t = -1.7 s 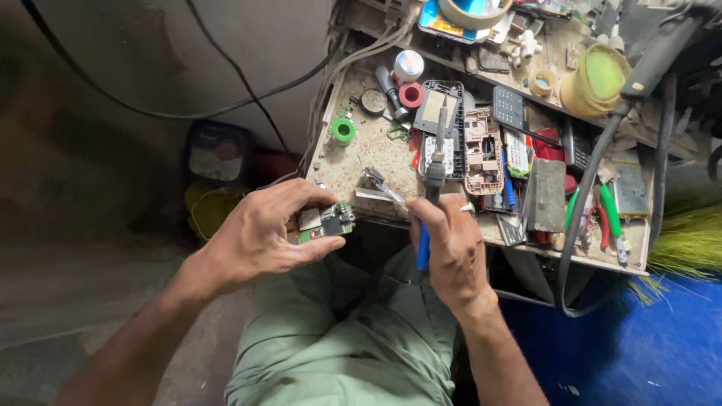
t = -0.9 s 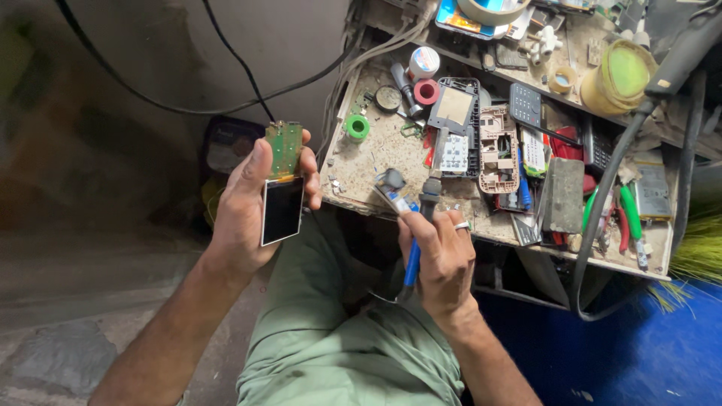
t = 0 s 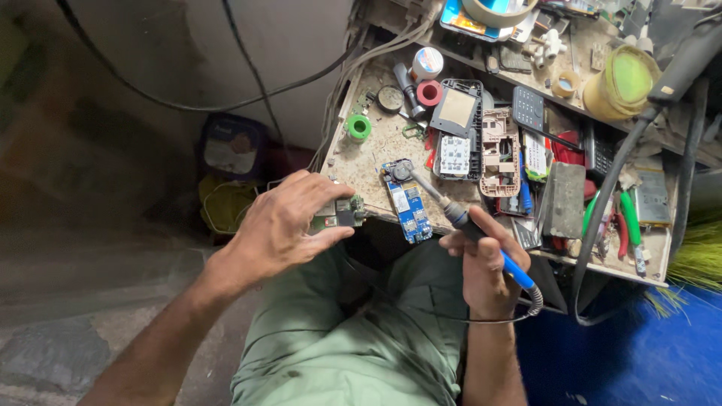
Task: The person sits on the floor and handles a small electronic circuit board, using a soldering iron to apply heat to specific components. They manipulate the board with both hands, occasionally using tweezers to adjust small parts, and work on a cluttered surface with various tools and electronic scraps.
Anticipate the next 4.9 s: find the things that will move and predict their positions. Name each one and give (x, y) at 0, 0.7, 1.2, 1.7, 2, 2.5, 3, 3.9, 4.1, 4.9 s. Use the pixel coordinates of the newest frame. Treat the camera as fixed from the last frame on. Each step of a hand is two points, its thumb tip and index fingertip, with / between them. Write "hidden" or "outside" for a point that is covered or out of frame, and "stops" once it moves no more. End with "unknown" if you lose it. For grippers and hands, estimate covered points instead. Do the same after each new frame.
blue-handled soldering iron: (469, 227) (443, 247) (440, 248) (440, 247) (440, 246) (442, 249) (452, 223) (415, 203) (415, 204) (454, 249)
right hand: (494, 248)/(477, 208) (452, 254)/(448, 237) (448, 254)/(445, 235) (450, 253)/(445, 236) (449, 252)/(444, 235) (449, 255)/(446, 238) (451, 226)/(454, 207) (404, 197)/(413, 180) (404, 198)/(412, 181) (454, 258)/(453, 240)

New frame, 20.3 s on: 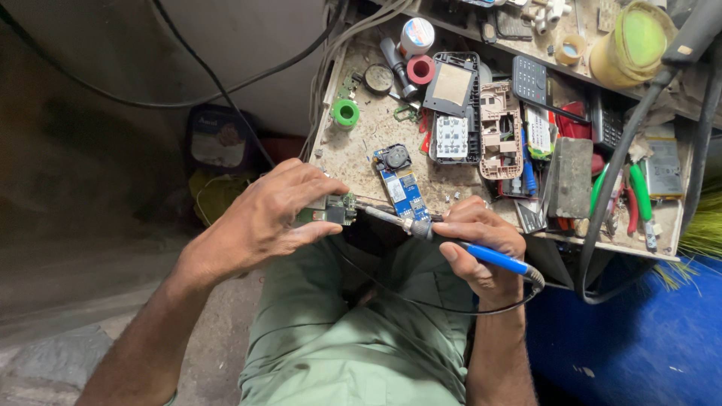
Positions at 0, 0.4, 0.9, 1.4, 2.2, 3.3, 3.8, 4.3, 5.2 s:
blue-handled soldering iron: (440, 238) (443, 237) (439, 236) (444, 237) (500, 226) (458, 217) (454, 210) (440, 229) (383, 193)
green circuit board with screen: (323, 210) (322, 210) (322, 209) (322, 209) (322, 214) (373, 217) (375, 223) (371, 215) (357, 160)
blue circuit board: (402, 184) (402, 184) (402, 184) (402, 184) (402, 184) (422, 202) (438, 204) (438, 185) (438, 185)
left hand: (337, 234)/(344, 187) (336, 233)/(345, 187) (338, 234)/(346, 187) (337, 233)/(344, 187) (333, 239)/(344, 189) (357, 241)/(397, 215) (359, 230)/(406, 227) (365, 208)/(416, 189) (332, 200)/(348, 166)
right hand: (438, 249)/(438, 229) (440, 249)/(440, 229) (438, 248)/(439, 227) (444, 246)/(442, 227) (517, 263)/(510, 216) (409, 239)/(440, 221) (411, 228)/(437, 214) (378, 235)/(410, 236) (368, 205)/(365, 204)

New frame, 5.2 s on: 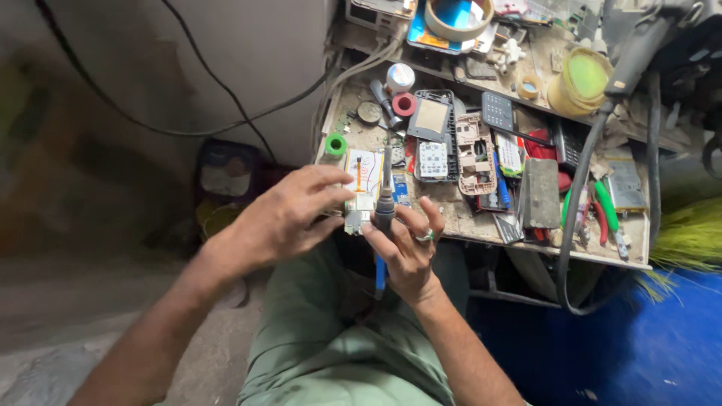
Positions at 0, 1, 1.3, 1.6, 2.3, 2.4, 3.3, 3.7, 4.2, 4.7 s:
blue-handled soldering iron: (384, 220) (446, 217) (426, 205) (418, 201) (426, 216) (429, 217) (427, 224) (439, 222) stops
green circuit board with screen: (361, 189) (371, 191) (366, 190) (366, 191) (374, 185) (373, 184) (372, 177) (373, 175) (383, 149) (368, 186)
blue circuit board: (400, 188) (400, 188) (409, 193) (411, 196) (407, 204) (407, 202) (413, 202) (416, 203) stops
left hand: (339, 224)/(353, 194) (352, 239)/(354, 223) (343, 236)/(346, 219) (342, 237)/(342, 218) (358, 244)/(365, 215) (364, 246)/(374, 216) (382, 243)/(389, 206) (364, 222)/(374, 192) (368, 155)/(376, 131) (347, 226)/(363, 202)
right hand: (370, 230)/(367, 228) (406, 235)/(430, 223) (391, 221)/(409, 205) (418, 228)/(408, 207) (404, 229)/(411, 223) (404, 229)/(413, 223) (409, 241)/(414, 232) (413, 236)/(427, 229) (415, 234)/(432, 229) (412, 237)/(427, 226)

